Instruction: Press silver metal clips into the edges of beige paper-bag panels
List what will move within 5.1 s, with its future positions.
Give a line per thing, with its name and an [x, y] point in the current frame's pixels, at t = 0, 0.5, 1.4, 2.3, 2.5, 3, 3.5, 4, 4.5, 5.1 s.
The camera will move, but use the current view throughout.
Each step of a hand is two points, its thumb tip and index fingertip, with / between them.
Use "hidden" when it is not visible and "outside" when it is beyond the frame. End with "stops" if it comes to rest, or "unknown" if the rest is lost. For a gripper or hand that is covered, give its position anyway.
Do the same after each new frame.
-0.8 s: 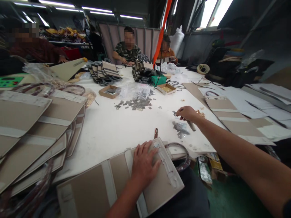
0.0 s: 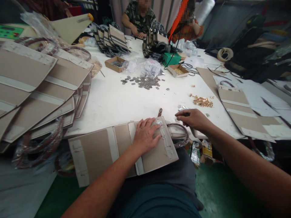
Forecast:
slim hand pressing tool: [192, 128] hidden hidden hidden hidden hidden [165, 114] [161, 112] [153, 115] [149, 118]
small silver metal clip: [176, 117] [163, 134] [164, 135] [165, 137] stops
right hand: [178, 118]/[175, 118] [166, 134]/[163, 134] [166, 134]/[163, 135] [167, 136]/[165, 135] [167, 136]/[166, 135] [166, 133]/[168, 132] [175, 97]/[176, 110] [169, 96]/[173, 110] [154, 103]/[160, 117] [158, 104]/[162, 118]

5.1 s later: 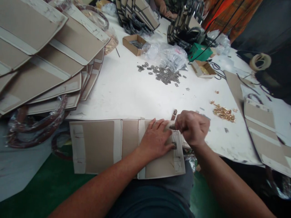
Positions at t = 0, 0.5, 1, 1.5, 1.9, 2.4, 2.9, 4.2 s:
beige bag panel with handles: [129, 149] [132, 148] [133, 150] [133, 149] [132, 150] [129, 132] [131, 149] [131, 143]
slim hand pressing tool: [176, 126] [191, 129] hidden hidden hidden hidden hidden [189, 151]
small silver metal clip: [174, 145] [174, 145] [174, 145] [175, 144] hidden hidden hidden [183, 153]
left hand: [175, 147]/[171, 134] [176, 146]/[173, 134] [175, 146]/[173, 133] [175, 145]/[174, 134] [175, 181]/[177, 151] [167, 151]/[172, 148] [170, 180]/[179, 151] [169, 179]/[177, 151]
right hand: [197, 113]/[193, 131] [210, 119]/[200, 135] [180, 140]/[177, 137] [180, 145]/[178, 145] [179, 146]/[177, 147] [182, 143]/[180, 147] [184, 142]/[182, 144] [210, 136]/[202, 154]

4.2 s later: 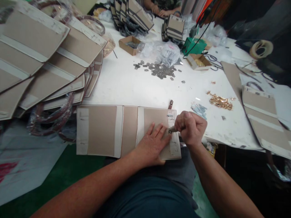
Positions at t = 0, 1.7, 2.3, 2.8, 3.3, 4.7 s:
beige bag panel with handles: [130, 131] hidden hidden [200, 153] [199, 146] [203, 146]
slim hand pressing tool: [176, 128] hidden hidden hidden [173, 124] [185, 115]
small silver metal clip: [170, 131] hidden hidden [159, 133] [158, 129] [158, 131]

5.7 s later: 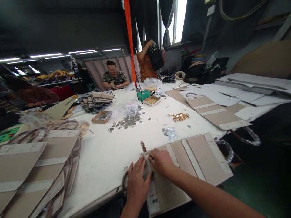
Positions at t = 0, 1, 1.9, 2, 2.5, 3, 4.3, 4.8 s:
beige bag panel with handles: [186, 170] [183, 174] [178, 170] [179, 172] [180, 173] [180, 172] [179, 171] [177, 172]
slim hand pressing tool: hidden hidden [170, 145] [166, 157] [169, 161] [170, 163] [148, 148] [140, 154]
small silver metal clip: hidden hidden [149, 144] [146, 154] [147, 157] [146, 156] [148, 162] hidden
left hand: [147, 171]/[146, 158] [148, 170]/[145, 157] [151, 172]/[145, 158] [151, 173]/[145, 158] [150, 172]/[145, 158] [149, 170]/[145, 158] [146, 158]/[144, 160] [146, 158]/[143, 161]
right hand: [150, 157]/[151, 159] [150, 154]/[150, 154] [152, 143]/[152, 145] [148, 152]/[148, 155] [149, 157]/[148, 160] [150, 157]/[149, 158] [149, 132]/[154, 141] [137, 140]/[143, 148]

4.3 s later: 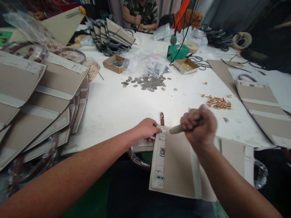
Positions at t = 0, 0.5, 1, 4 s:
slim hand pressing tool: [181, 128] [167, 131] [160, 132] hidden
right hand: [195, 107]/[194, 122] [168, 111]/[172, 125] [156, 115]/[163, 129] unknown

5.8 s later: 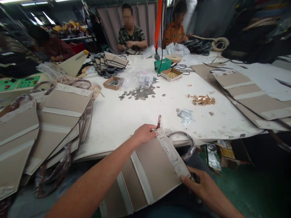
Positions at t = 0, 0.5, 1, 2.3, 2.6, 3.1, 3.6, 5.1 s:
beige bag panel with handles: [141, 176] [139, 175] [138, 165] [132, 166] [134, 171] [134, 173] [136, 172] [135, 169]
slim hand pressing tool: [196, 182] [168, 141] [167, 142] [193, 107] [182, 113] [163, 128] [163, 128] [165, 129]
small silver metal clip: hidden hidden hidden [186, 109] [172, 117] [156, 135] [157, 135] [158, 136]
left hand: [158, 135]/[160, 133] [156, 133]/[156, 129] [156, 144]/[156, 134] [155, 144]/[154, 134] [157, 146]/[155, 134] [157, 148]/[155, 135] [156, 140]/[156, 133] [157, 139]/[157, 134]
right hand: [181, 174]/[176, 170] [164, 141]/[161, 133] [163, 141]/[159, 132] [189, 110]/[188, 111] [176, 118]/[176, 119] [160, 135]/[161, 136] [161, 134]/[162, 135] [161, 134]/[166, 136]

